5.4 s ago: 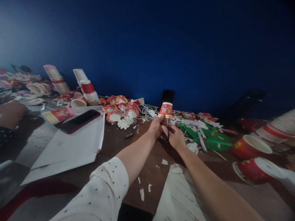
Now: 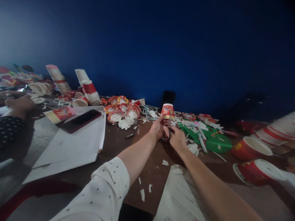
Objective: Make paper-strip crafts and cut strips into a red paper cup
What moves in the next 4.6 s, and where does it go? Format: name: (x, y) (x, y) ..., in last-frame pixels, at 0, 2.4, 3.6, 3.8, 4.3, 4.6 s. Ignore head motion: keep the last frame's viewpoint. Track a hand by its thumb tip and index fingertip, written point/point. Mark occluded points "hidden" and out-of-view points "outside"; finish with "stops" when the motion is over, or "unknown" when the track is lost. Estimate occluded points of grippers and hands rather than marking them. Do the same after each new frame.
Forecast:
right hand: (164, 127)/(165, 133) (169, 122)/(170, 132) (170, 122)/(170, 130) (169, 123)/(169, 129) (164, 128)/(165, 132) (164, 128)/(164, 129)

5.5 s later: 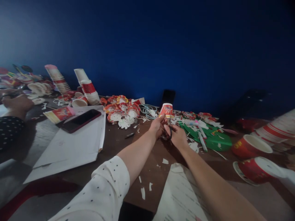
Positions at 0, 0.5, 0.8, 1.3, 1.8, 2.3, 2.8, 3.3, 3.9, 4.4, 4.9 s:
red paper cup: (167, 111) (168, 112) (170, 112) (170, 112) (172, 114) (172, 114) (171, 114) (166, 111) (167, 112) (168, 112) (169, 113)
black-handled scissors: (170, 130) (170, 130) (172, 129) (173, 129) (176, 127) (177, 127) (175, 128) (169, 131) (169, 130) stops
left hand: (164, 114)/(164, 117) (165, 115)/(165, 118) (168, 116)/(169, 118) (168, 115)/(168, 118) (170, 116)/(169, 119) (171, 117)/(169, 119) (168, 117)/(169, 118) (164, 114)/(163, 117) (166, 115)/(165, 117) (166, 115)/(166, 117) (168, 115)/(168, 118)
right hand: (164, 125)/(165, 131) (165, 125)/(165, 130) (167, 123)/(166, 127) (167, 123)/(168, 130) (170, 121)/(169, 127) (171, 121)/(171, 129) (170, 122)/(170, 129) (163, 128)/(163, 130) (164, 127)/(163, 129) (165, 126)/(164, 131) (165, 125)/(166, 130)

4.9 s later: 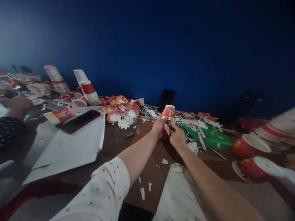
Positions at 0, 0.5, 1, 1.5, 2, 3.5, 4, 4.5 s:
black-handled scissors: (170, 130) (171, 129) (173, 129) (176, 128) (178, 127) (169, 131) stops
right hand: (165, 125)/(165, 130) (166, 123)/(166, 129) (168, 122)/(167, 127) (170, 121)/(169, 129) (172, 119)/(171, 124) (163, 127)/(164, 129) stops

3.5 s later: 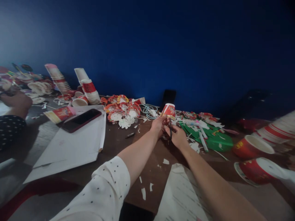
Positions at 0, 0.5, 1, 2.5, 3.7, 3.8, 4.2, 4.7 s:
black-handled scissors: (170, 131) (170, 131) (170, 130) (175, 129) (178, 128) (178, 128) (171, 132) (171, 131)
right hand: (164, 127)/(165, 129) (165, 127)/(165, 128) (165, 127)/(165, 129) (169, 123)/(169, 129) (172, 121)/(172, 128) (172, 122)/(172, 128) (165, 128)/(165, 129) (165, 127)/(165, 129)

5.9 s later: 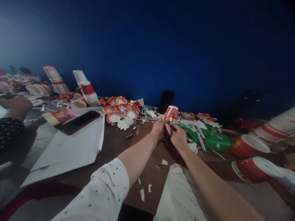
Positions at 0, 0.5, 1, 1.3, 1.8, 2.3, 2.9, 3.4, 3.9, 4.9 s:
red paper cup: (171, 114) (172, 113) (171, 115) (172, 115) (172, 114) (170, 115) (169, 115) (164, 113) stops
right hand: (166, 125)/(167, 129) (167, 123)/(168, 130) (167, 124)/(168, 130) (168, 123)/(168, 130) (168, 122)/(169, 130) (167, 123)/(169, 131) (168, 123)/(170, 131) (162, 127)/(164, 135) stops

